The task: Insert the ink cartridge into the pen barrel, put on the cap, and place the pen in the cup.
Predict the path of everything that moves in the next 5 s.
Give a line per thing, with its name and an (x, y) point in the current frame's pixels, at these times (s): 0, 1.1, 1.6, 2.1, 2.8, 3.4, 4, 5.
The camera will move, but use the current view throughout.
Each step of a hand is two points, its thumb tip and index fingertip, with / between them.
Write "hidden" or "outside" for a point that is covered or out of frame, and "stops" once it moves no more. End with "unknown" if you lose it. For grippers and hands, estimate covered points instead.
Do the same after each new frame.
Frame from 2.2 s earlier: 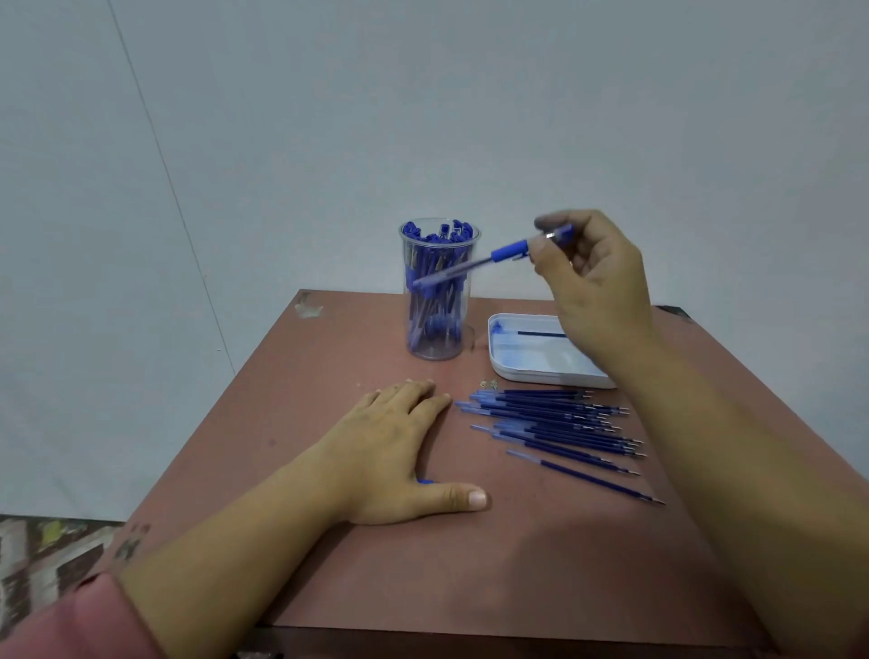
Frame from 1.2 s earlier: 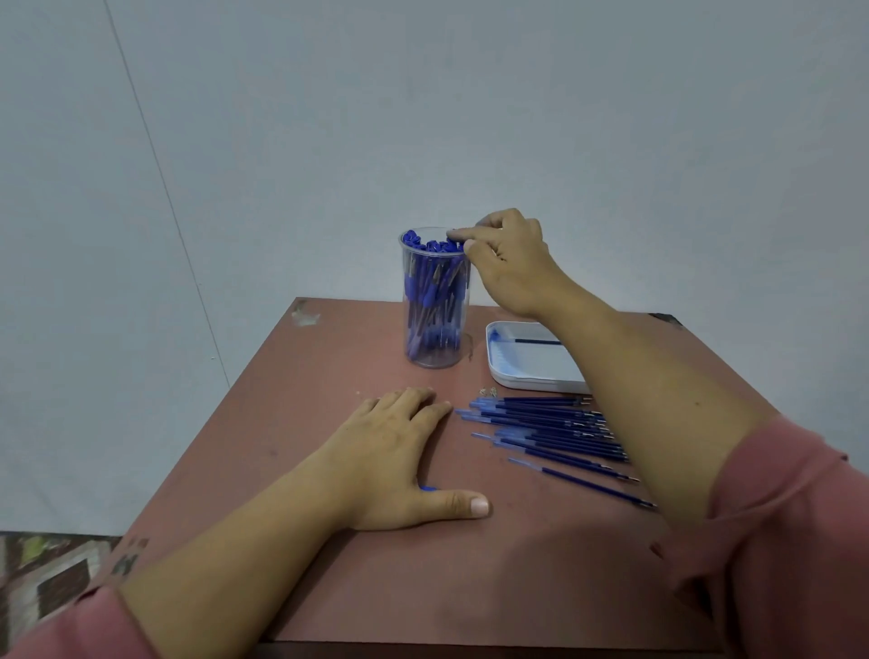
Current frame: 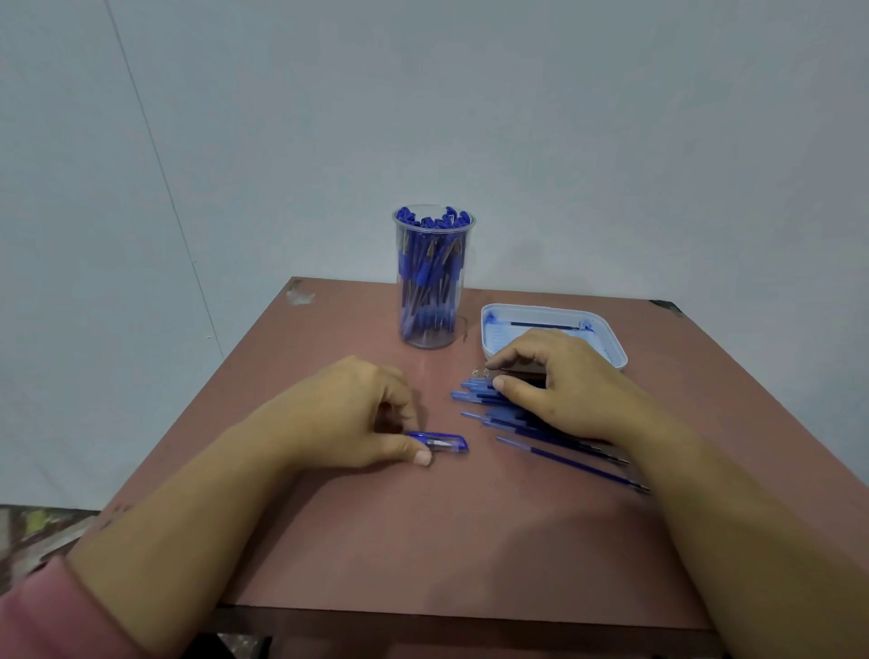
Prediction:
clear pen barrel with blue grip: (410, 438) (421, 378) (411, 360) (416, 359) (424, 368) (423, 365) (422, 366) (412, 362)
clear pen cap with blue clip: (445, 443) (463, 371) (491, 371) (460, 432) (461, 421) stops
silver conical pen tip: hidden hidden (453, 356) (461, 355) (468, 366) (466, 362) (466, 364) (476, 437)
left hand: (432, 459)/(413, 437) (465, 378)/(438, 380) (421, 363)/(440, 341) (432, 362)/(444, 338) (440, 369)/(452, 349) (439, 368)/(450, 346) (436, 366)/(448, 348) (427, 361)/(439, 343)
right hand: (496, 378)/(486, 370) (475, 368)/(471, 372) (499, 372)/(504, 379) (464, 431)/(461, 427) (467, 369)/(464, 367) (465, 361)/(460, 357) (460, 366)/(456, 353) (473, 445)/(460, 435)

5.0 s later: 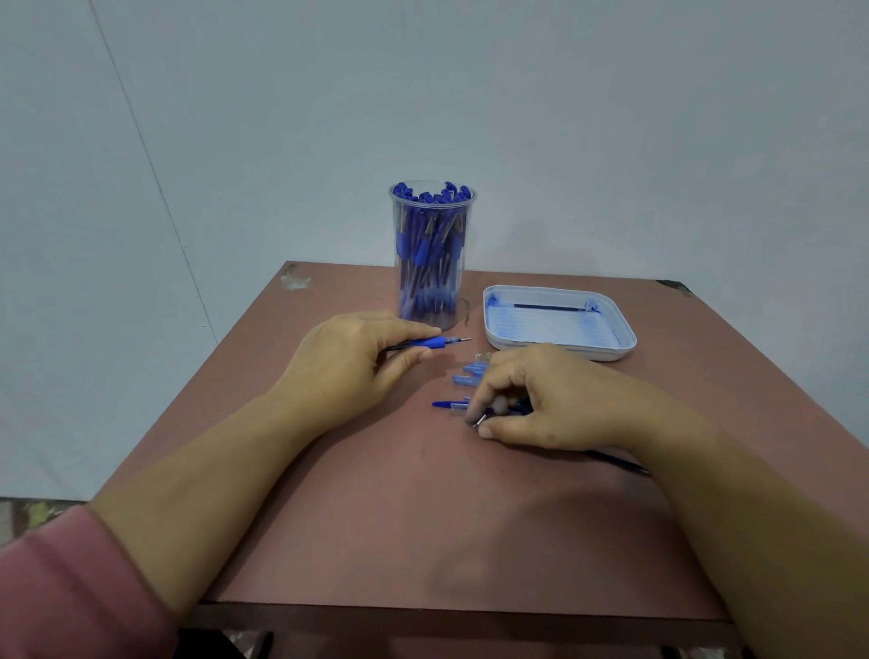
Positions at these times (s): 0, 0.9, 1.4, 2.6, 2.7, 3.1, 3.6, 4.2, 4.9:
blue ink cartridge: (459, 340) (472, 345) (486, 346) (520, 336) (523, 337) (532, 367) (536, 360) stops
blue ink cartridge: (545, 307) (545, 307) (545, 307) (545, 307) (545, 307) (545, 307) (545, 307) (548, 306) (524, 315)
right hand: (476, 431)/(463, 421) (491, 346)/(488, 348) (484, 354)/(471, 342) (527, 336)/(522, 338) (528, 337)/(523, 340) (523, 376)/(517, 376) (531, 331)/(531, 323) (542, 317)/(533, 301) (524, 324)/(524, 328)

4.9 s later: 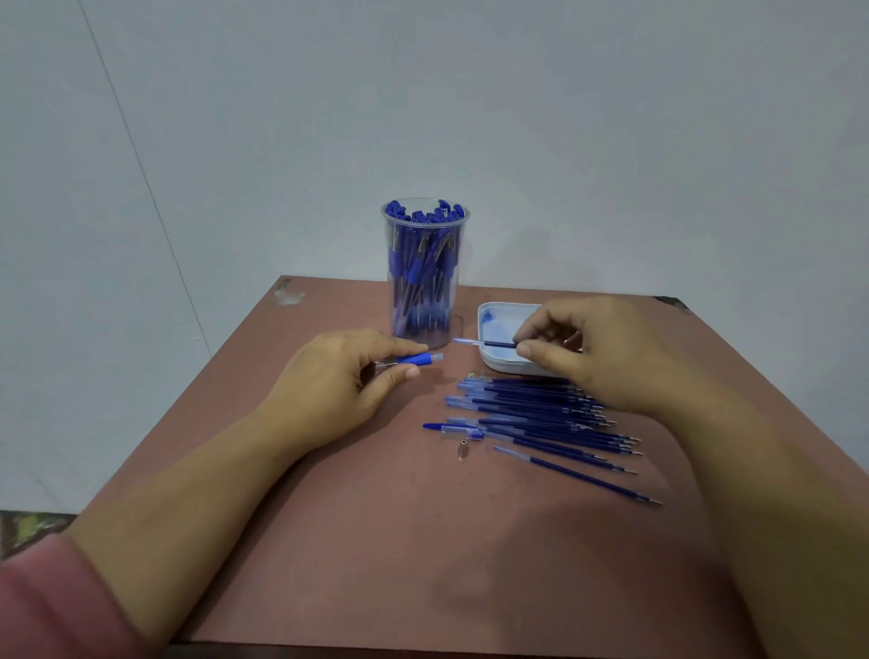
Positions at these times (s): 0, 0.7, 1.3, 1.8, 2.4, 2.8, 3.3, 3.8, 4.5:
silver conical pen tip: (463, 448) (463, 448) (463, 448) (463, 448) (463, 448) (463, 448) (462, 448) (488, 362) (460, 369)
blue ink cartridge: (511, 345) (489, 363) (492, 367) (472, 369) (453, 372) (445, 373) (443, 369) (446, 369) hidden
left hand: (414, 364)/(426, 342) (408, 361)/(420, 339) (411, 362)/(424, 340) (421, 370)/(433, 350) (422, 371)/(435, 349) (423, 371)/(435, 350) (417, 369)/(430, 347) (419, 369)/(430, 347) (428, 375)/(439, 354)
right hand: (516, 346)/(516, 349) (498, 357)/(500, 363) (500, 359)/(502, 366) (477, 375)/(473, 348) (478, 370)/(475, 365) (466, 380)/(453, 365) (455, 456)/(444, 435) (484, 373)/(486, 364) (457, 370)/(450, 368)

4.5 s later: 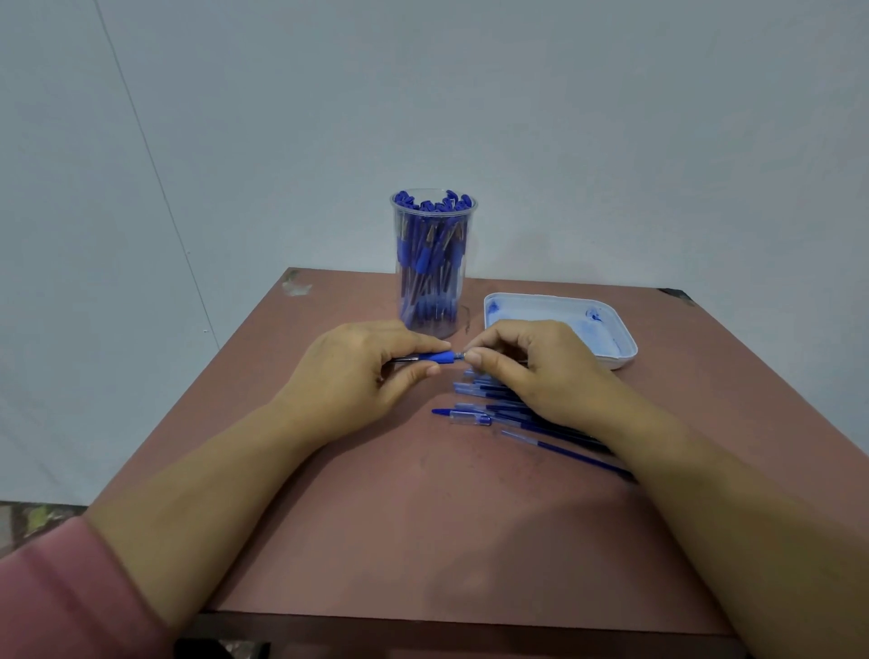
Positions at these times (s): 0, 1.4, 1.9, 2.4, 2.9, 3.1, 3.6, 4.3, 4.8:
clear pen barrel with blue grip: (420, 359) (422, 358) (407, 348) (406, 348) (417, 360) (419, 359) (451, 342) (524, 168) (445, 207)
clear pen cap with blue clip: (463, 414) (463, 414) (463, 414) (456, 418) (478, 356) (472, 356) (489, 327) (589, 141) (455, 169)
silver conical pen tip: (468, 356) (472, 357) (452, 344) (452, 344) (466, 358) (466, 359) hidden hidden hidden
left hand: (438, 361)/(448, 341) (440, 362)/(454, 339) (421, 352)/(431, 331) (419, 351)/(431, 332) (434, 364)/(447, 343) (437, 364)/(446, 341) (458, 373)/(450, 326) (447, 438)/(420, 363) (447, 437)/(422, 362)
right hand: (466, 356)/(459, 354) (462, 362)/(460, 347) (464, 404)/(474, 370) (457, 426)/(455, 414) (477, 366)/(473, 357) (469, 364)/(463, 353) (486, 328)/(484, 320) (594, 141)/(594, 118) (462, 158)/(453, 158)

